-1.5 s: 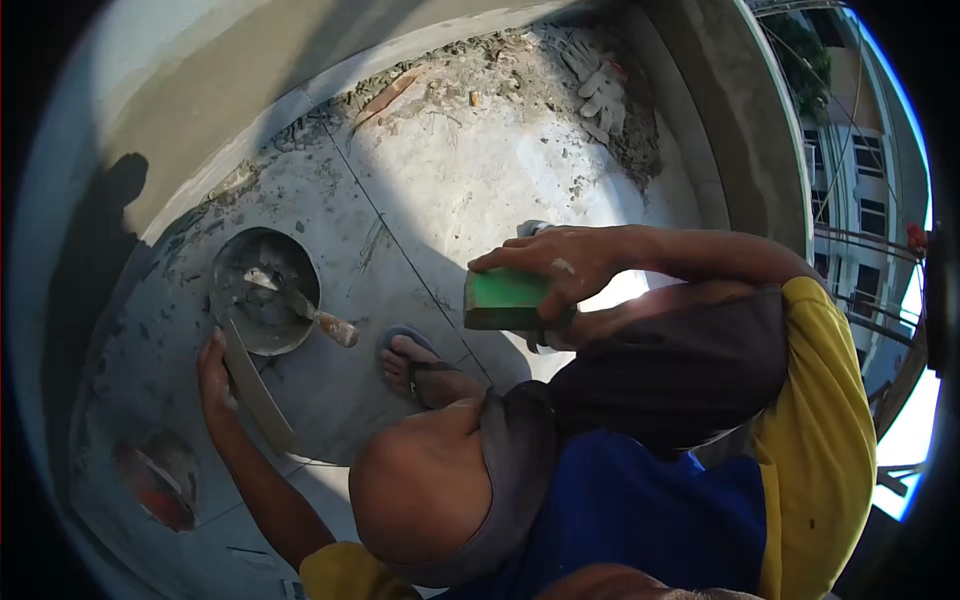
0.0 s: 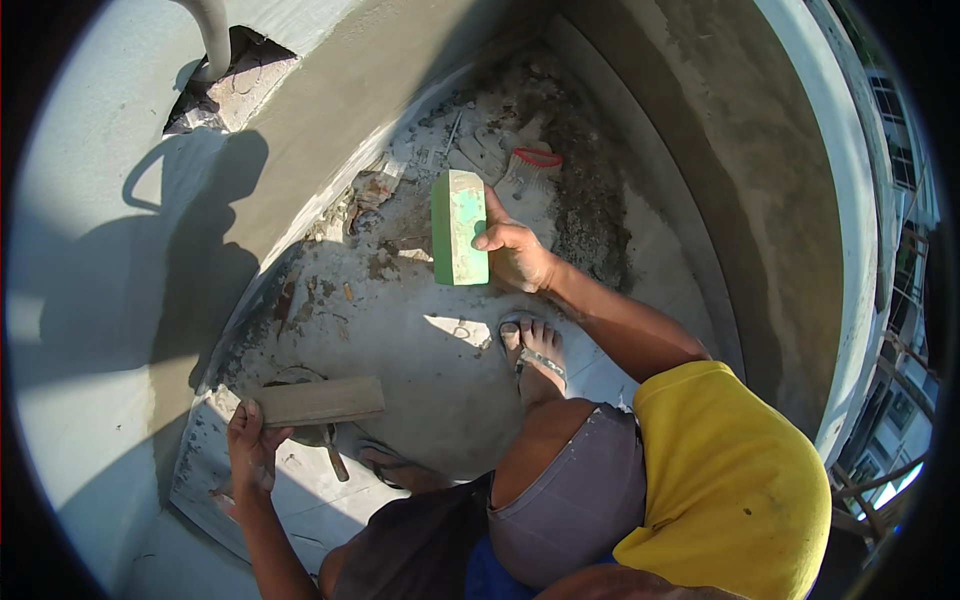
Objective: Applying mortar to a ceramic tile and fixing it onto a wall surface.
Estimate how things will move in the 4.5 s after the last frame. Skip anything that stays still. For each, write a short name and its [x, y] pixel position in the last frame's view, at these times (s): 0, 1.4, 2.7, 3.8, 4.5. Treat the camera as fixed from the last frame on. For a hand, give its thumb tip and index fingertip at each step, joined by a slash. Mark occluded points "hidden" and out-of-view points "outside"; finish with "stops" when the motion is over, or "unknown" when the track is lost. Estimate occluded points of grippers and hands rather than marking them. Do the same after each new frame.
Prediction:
green sponge block: [461, 228] [544, 139] [542, 113] [530, 98] [517, 25]
flat rectangular tile strip: [312, 402] [493, 80] [491, 63] [487, 64] [446, 83]
left hand: [251, 398]/[264, 394] [431, 106]/[440, 108] [433, 86]/[443, 84] [437, 93]/[447, 89] [425, 95]/[438, 92]
right hand: [484, 247]/[454, 186] [551, 106]/[538, 65] [557, 79]/[542, 40] [556, 78]/[560, 88] [530, 21]/[553, 40]

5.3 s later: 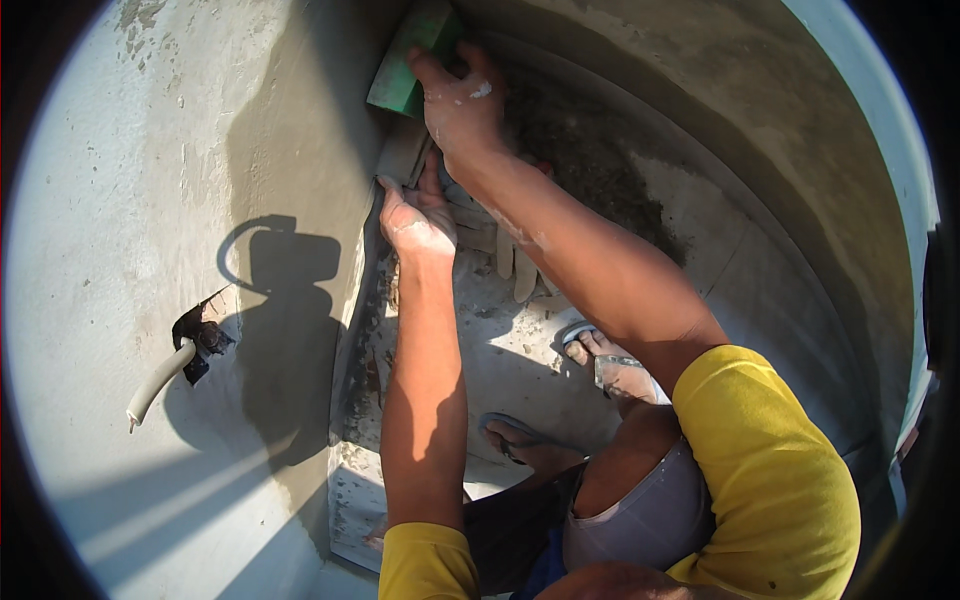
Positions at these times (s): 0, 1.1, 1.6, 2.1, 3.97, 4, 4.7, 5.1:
green sponge block: [411, 63] [468, 137] [449, 149] [473, 247] [517, 348] [521, 347] [544, 361] [509, 380]
flat rectangular tile strip: [405, 144] [422, 107] [414, 110] [401, 241] [465, 430] [473, 427] [515, 413] [523, 414]
left hand: [377, 167]/[392, 145] [383, 164]/[395, 149] [382, 170]/[396, 156] [373, 300]/[382, 280] [403, 435]/[416, 425] [414, 431]/[426, 422] [472, 432]/[482, 421] [482, 436]/[493, 423]
right hand: [416, 54]/[462, 49] [475, 136]/[493, 100] [459, 145]/[459, 91] [486, 251]/[448, 189] [519, 334]/[494, 312] [521, 335]/[499, 313] [535, 350]/[526, 329] [495, 384]/[486, 344]

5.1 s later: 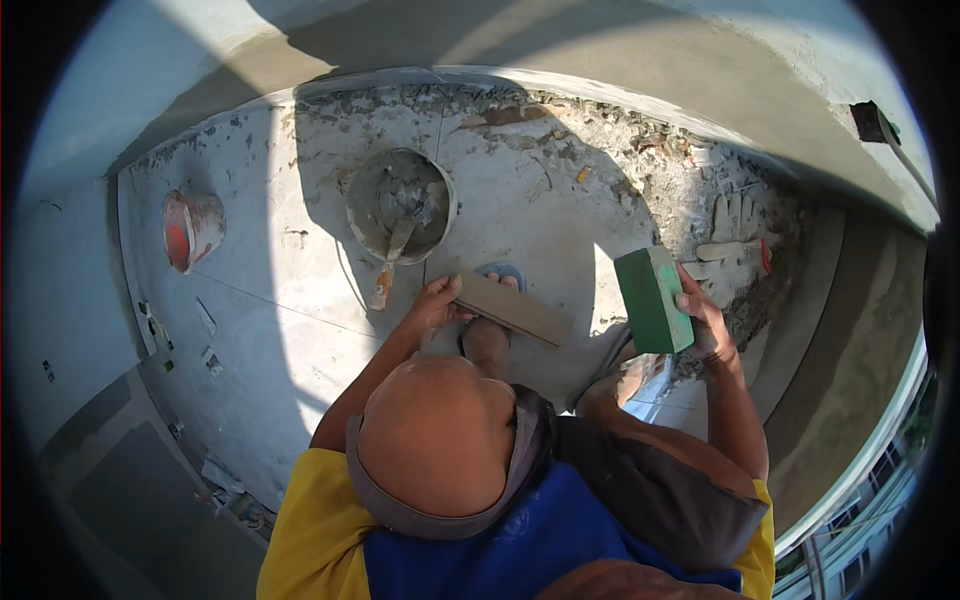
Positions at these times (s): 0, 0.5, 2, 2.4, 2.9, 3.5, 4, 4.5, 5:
green sponge block: [654, 300] [441, 211] [777, 228] [802, 200] [806, 193] [811, 187] [806, 190] [822, 187] [815, 194]
flat rectangular tile strip: [510, 307] [498, 307] [517, 295] [468, 273] [444, 241] [449, 241] [453, 240] stops
left hand: [456, 275]/[470, 278] [449, 284]/[444, 260] [478, 252]/[486, 235] [424, 237]/[426, 223] [406, 226]/[401, 221] [415, 241]/[407, 223] [420, 245]/[412, 219] [415, 236]/[408, 221] [421, 247]/[418, 223]
right hand: [682, 297]/[658, 260] [471, 230]/[441, 180] [783, 245]/[808, 228] [806, 205]/[816, 223] [796, 189]/[816, 213] [805, 183]/[820, 207] [804, 191]/[817, 210] [830, 192]/[820, 202] [821, 195]/[818, 211]

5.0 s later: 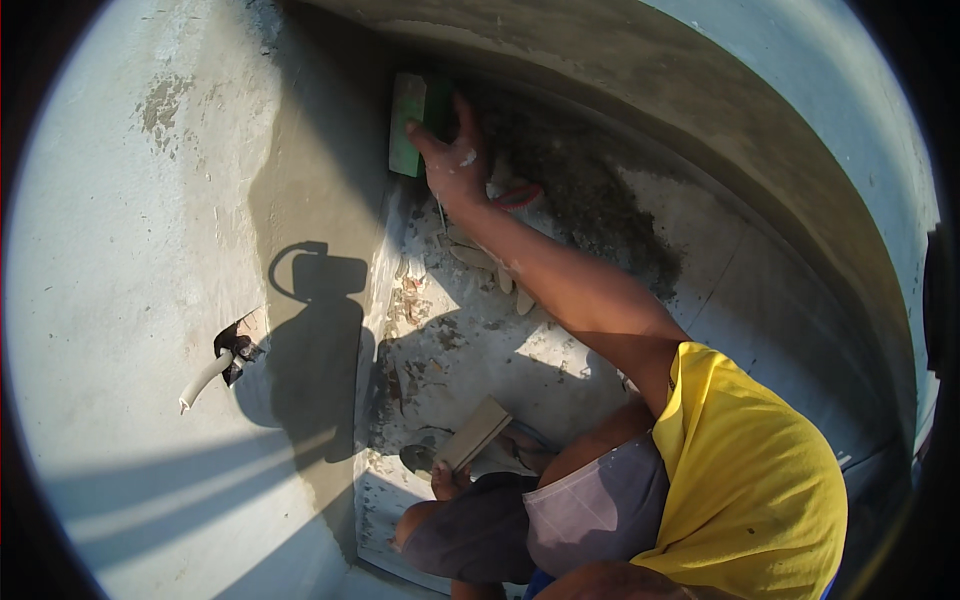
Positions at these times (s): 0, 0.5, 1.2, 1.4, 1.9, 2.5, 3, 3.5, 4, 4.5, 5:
green sponge block: [418, 124] [388, 141] [416, 138] [386, 168] [594, 348] [509, 209] [496, 171] [497, 167] [494, 169] stops
flat rectangular tile strip: [473, 435] [471, 439] [473, 438] [464, 434] [465, 327] [427, 169] [424, 141] stops
left hand: [461, 464]/[447, 459] [462, 469]/[447, 463] [448, 465]/[450, 459] [428, 459]/[436, 451] [390, 344]/[402, 321] [401, 221]/[411, 209] [400, 192]/[410, 180] [403, 191]/[413, 179] [400, 191]/[405, 178] stops
right hand: [410, 127]/[451, 94] [388, 151]/[418, 100] [413, 143]/[447, 102] [391, 188]/[411, 121] [597, 347]/[555, 302] [504, 194]/[466, 135] [492, 150]/[461, 101] [494, 148]/[463, 100] [489, 148]/[461, 99] [488, 152]/[457, 96] [487, 156]/[453, 100]

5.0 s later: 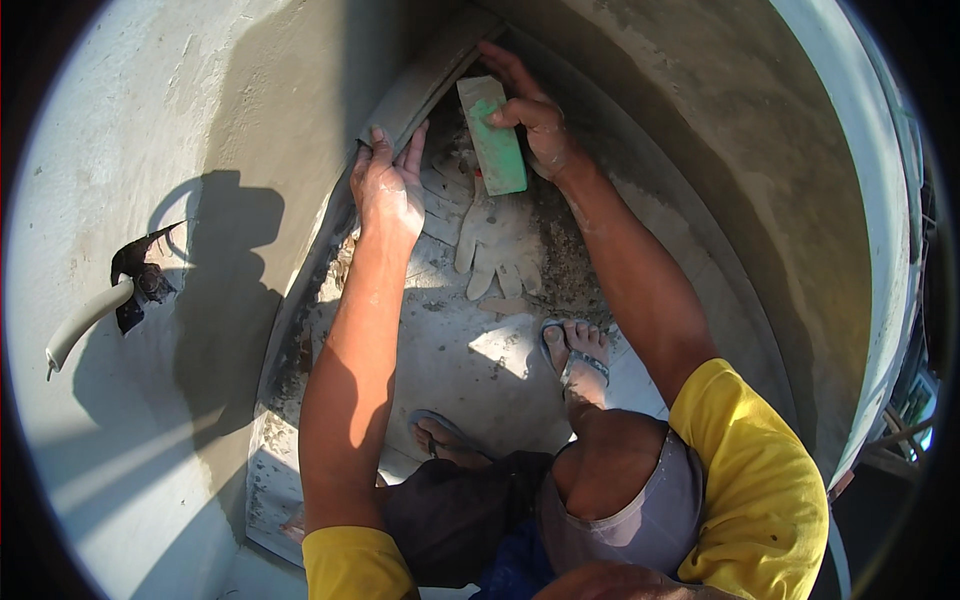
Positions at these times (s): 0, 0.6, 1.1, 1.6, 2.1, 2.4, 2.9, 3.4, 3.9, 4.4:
green sponge block: [492, 135] [460, 184] [443, 296] [459, 307] [447, 240] [444, 226] [447, 216] [447, 211] [476, 201] [465, 408]
flat rectangular tile strip: [429, 78] [391, 126] [357, 246] [356, 271] [343, 219] [346, 209] [347, 199] [345, 196] [348, 186] [361, 172]
left hand: [375, 126]/[384, 116] [340, 181]/[354, 169] [317, 294]/[333, 277] [314, 310]/[334, 289] [314, 260]/[326, 246] [321, 251]/[326, 237] [319, 242]/[326, 233] [315, 239]/[326, 227] [309, 236]/[322, 221] [331, 203]/[333, 186]
right hand: [502, 115]/[480, 48] [464, 176]/[438, 95] [447, 300]/[397, 232] [463, 302]/[405, 233] [438, 226]/[395, 165] [436, 214]/[395, 157] [441, 204]/[399, 147] [440, 200]/[398, 138] [481, 157]/[440, 168] [509, 406]/[427, 396]

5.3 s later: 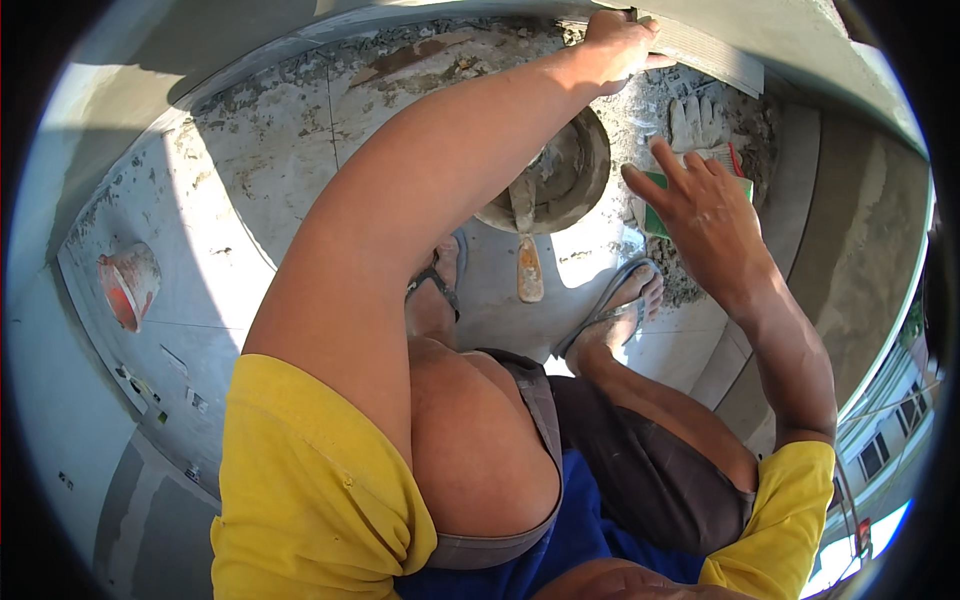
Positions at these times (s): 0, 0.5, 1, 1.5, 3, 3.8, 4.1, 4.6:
green sponge block: [682, 207] [507, 183] [569, 184] [638, 189] [768, 64] [732, 45] [704, 126] [507, 132]
flat rectangular tile strip: [701, 52] [699, 57] [736, 83] [698, 51] [673, 34] [655, 28] [691, 46] [714, 68]
left hand: [650, 27]/[660, 17] [664, 33]/[669, 17] [668, 35]/[669, 38] [657, 31]/[660, 19] [633, 12]/[633, 18] [620, 7]/[631, 14] [630, 21]/[638, 19] [659, 31]/[670, 26]
right hand: [664, 209]/[640, 178] [523, 207]/[519, 146] [489, 165]/[498, 111] [660, 177]/[616, 147] [771, 89]/[756, 55] [738, 71]/[711, 33] [708, 159]/[723, 79] [494, 158]/[514, 104]

